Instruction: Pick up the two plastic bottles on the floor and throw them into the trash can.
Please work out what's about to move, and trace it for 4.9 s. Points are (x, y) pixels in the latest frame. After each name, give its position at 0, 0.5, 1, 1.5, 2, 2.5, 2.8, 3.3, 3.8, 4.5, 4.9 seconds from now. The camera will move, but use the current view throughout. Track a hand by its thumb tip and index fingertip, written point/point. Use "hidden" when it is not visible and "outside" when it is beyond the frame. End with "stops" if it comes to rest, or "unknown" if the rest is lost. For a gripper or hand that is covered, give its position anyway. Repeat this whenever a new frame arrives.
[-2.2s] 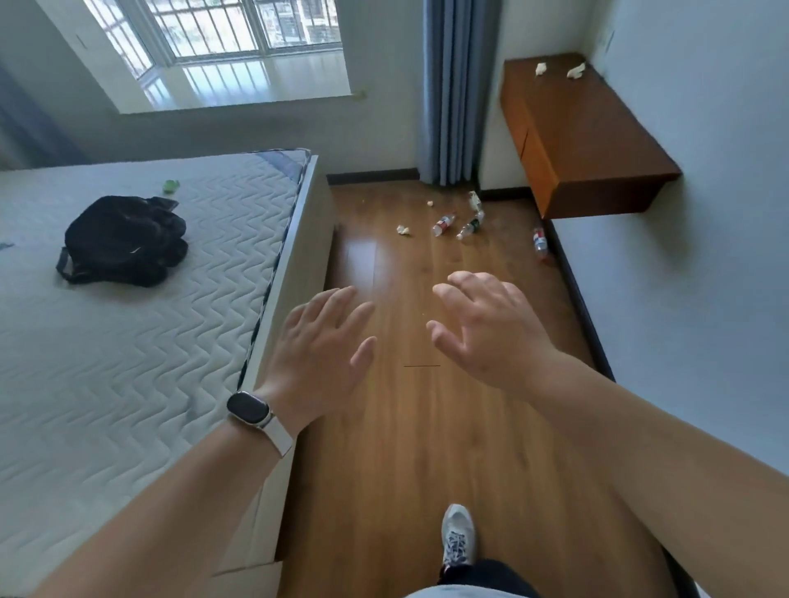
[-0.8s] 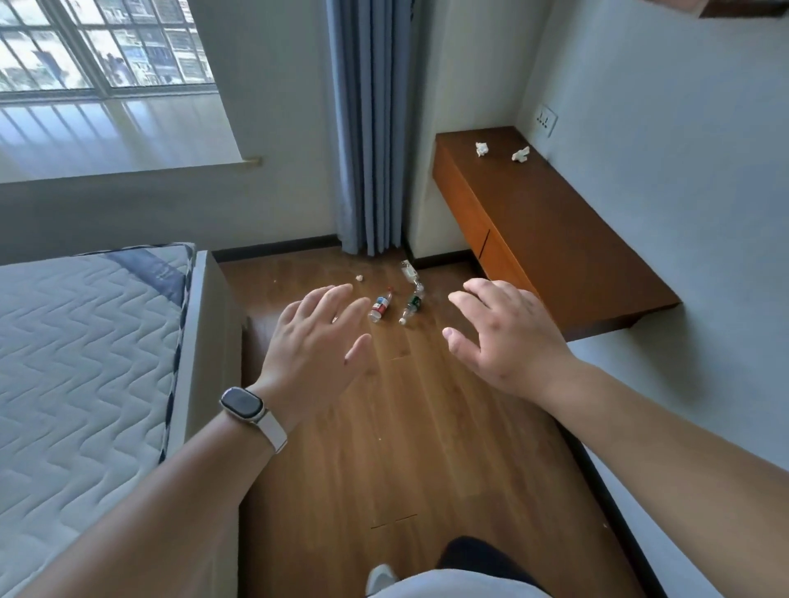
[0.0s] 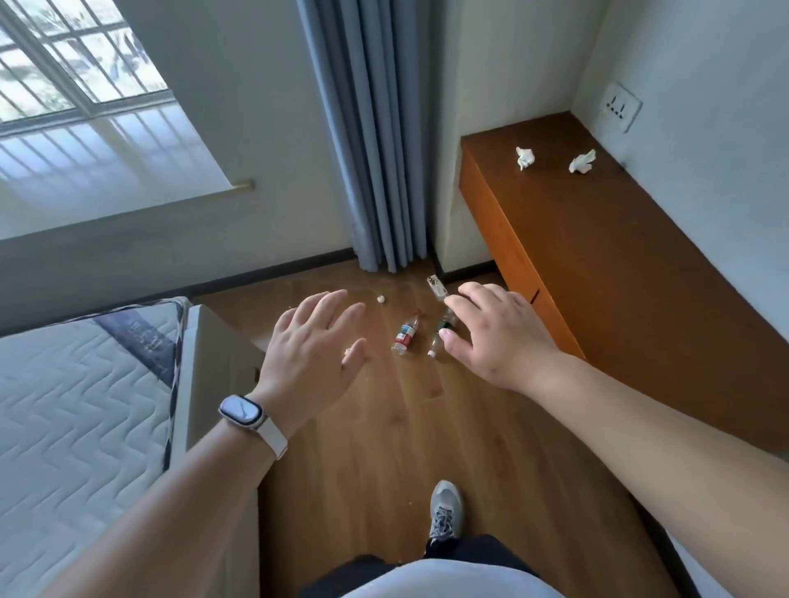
red-capped plastic bottle: (406, 334) (406, 334) (406, 334) (406, 334) (406, 334) (410, 332) (408, 330) (381, 277) (405, 209) (500, 153) (532, 147)
green-labeled plastic bottle: (441, 333) (441, 333) (441, 333) (441, 333) (441, 333) (442, 332) (439, 333) (424, 282) (452, 210) (569, 167) (598, 176)
left hand: (360, 344)/(357, 312) (375, 254)/(376, 236) (384, 196)/(391, 188) (407, 274)/(409, 268) (405, 324)/(405, 315) (412, 336)/(404, 327) (410, 333)/(403, 328) (383, 282)/(374, 272) (408, 218)/(398, 201) (500, 163)/(494, 143) (519, 156)/(528, 132)
right hand: (448, 330)/(455, 308) (441, 250)/(451, 239) (433, 203)/(445, 199) (442, 280)/(450, 276) (437, 321)/(445, 316) (433, 326)/(448, 327) (429, 329)/(440, 329) (413, 282)/(426, 275) (436, 211)/(455, 200) (545, 171)/(583, 153) (565, 171)/(615, 159)

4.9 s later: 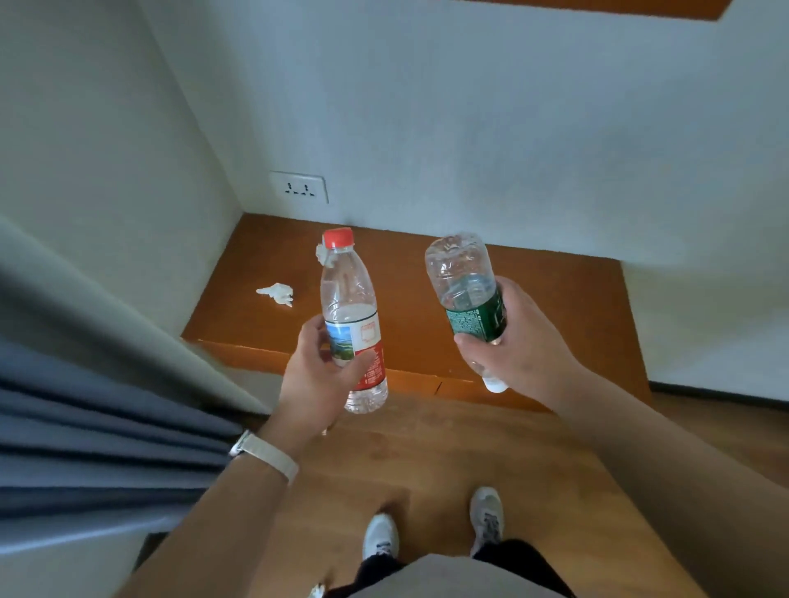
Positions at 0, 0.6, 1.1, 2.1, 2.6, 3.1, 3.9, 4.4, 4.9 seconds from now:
red-capped plastic bottle: (353, 322) (597, 357) outside outside outside outside outside outside outside
green-labeled plastic bottle: (470, 307) outside outside outside outside outside outside hidden hidden
left hand: (371, 352)/(333, 314) (599, 399)/(577, 329) outside outside outside outside outside outside outside
right hand: (455, 336)/(473, 286) (738, 420)/outside outside outside outside outside outside unknown

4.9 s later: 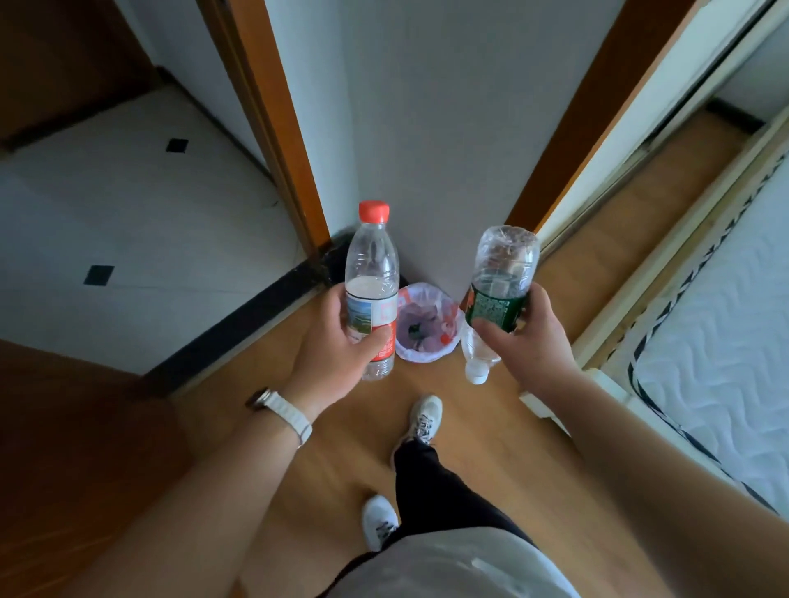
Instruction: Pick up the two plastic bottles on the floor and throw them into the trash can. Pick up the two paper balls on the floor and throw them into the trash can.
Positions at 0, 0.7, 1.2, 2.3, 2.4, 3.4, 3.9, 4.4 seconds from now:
red-capped plastic bottle: (371, 292) (404, 242) (411, 288) (415, 306) (415, 306) (415, 306) (415, 306) hidden
green-labeled plastic bottle: (498, 298) (470, 248) (449, 299) (424, 327) (424, 327) (424, 327) (424, 327) hidden
left hand: (391, 328)/(365, 287) (415, 255)/(400, 236) (416, 299)/(407, 285) (397, 262)/(405, 250) (395, 248)/(404, 236) (517, 187)/(545, 165) outside outside
right hand: (477, 319)/(508, 284) (456, 249)/(479, 244) (434, 298)/(453, 297) (436, 267)/(447, 262) (436, 255)/(447, 250) (587, 215)/(628, 197) outside outside

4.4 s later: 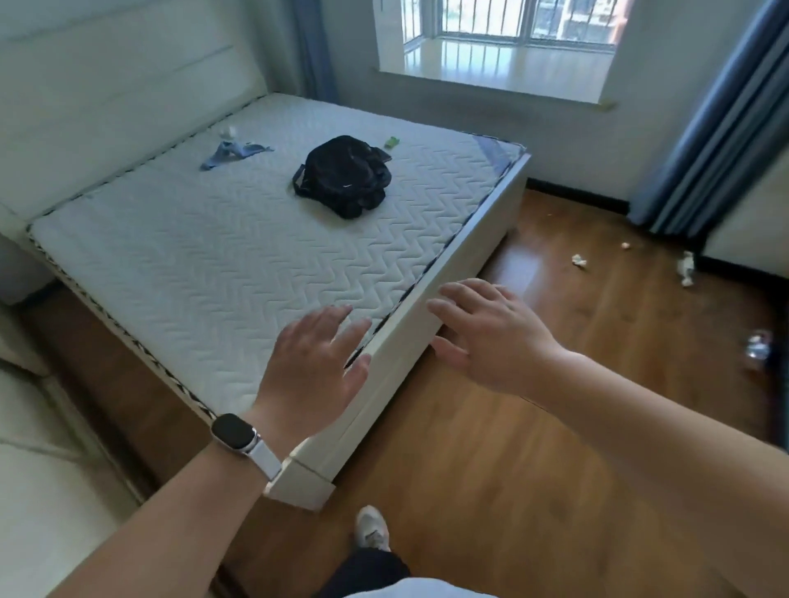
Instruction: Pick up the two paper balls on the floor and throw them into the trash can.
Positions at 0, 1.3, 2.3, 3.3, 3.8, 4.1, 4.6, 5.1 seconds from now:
left hand: (362, 357)/(361, 325) (534, 164)/(543, 152) (673, 116)/(681, 110) (695, 71)/(697, 69) (749, 73)/(746, 70) (741, 84)/(734, 83) (674, 152)/(668, 151) (594, 249)/(592, 245)
right hand: (437, 342)/(436, 312) (601, 160)/(614, 163) (749, 112)/(759, 118) (758, 65)/(763, 66) outside (788, 81)/(784, 89) (717, 143)/(715, 148) (643, 233)/(643, 230)

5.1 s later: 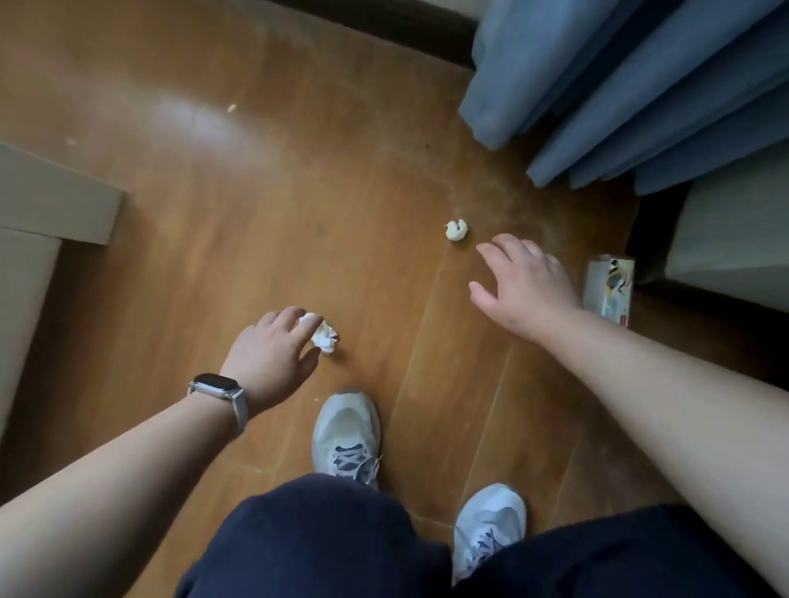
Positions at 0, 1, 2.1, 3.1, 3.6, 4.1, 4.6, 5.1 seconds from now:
larger crumpled white paper ball: (322, 334) (302, 321) hidden hidden hidden hidden hidden hidden
small round white paper ball: (456, 229) (449, 268) hidden hidden hidden hidden hidden hidden
left hand: (314, 358)/(315, 324) (305, 332)/(300, 305) unknown
right hand: (473, 279)/(481, 242) (446, 273)/(450, 258) unknown

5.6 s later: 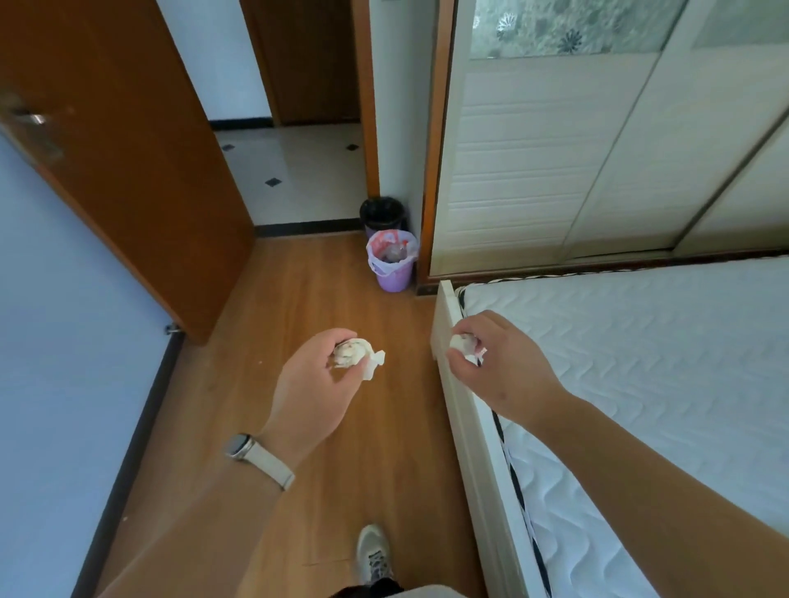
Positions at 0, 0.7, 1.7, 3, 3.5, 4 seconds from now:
larger crumpled white paper ball: (356, 356) (282, 223) (219, 133) (304, 80) (326, 89) (345, 128)
small round white paper ball: (464, 344) (353, 220) (267, 125) (332, 89) (343, 97) (357, 131)
left hand: (363, 361)/(361, 341) (289, 228)/(286, 216) (224, 137)/(222, 129) (305, 82)/(308, 79) (326, 91)/(331, 87) (344, 129)/(350, 127)
right hand: (451, 350)/(453, 335) (338, 224)/(341, 213) (256, 125)/(259, 121) (328, 88)/(331, 87) (340, 98)/(346, 99) (355, 132)/(360, 134)

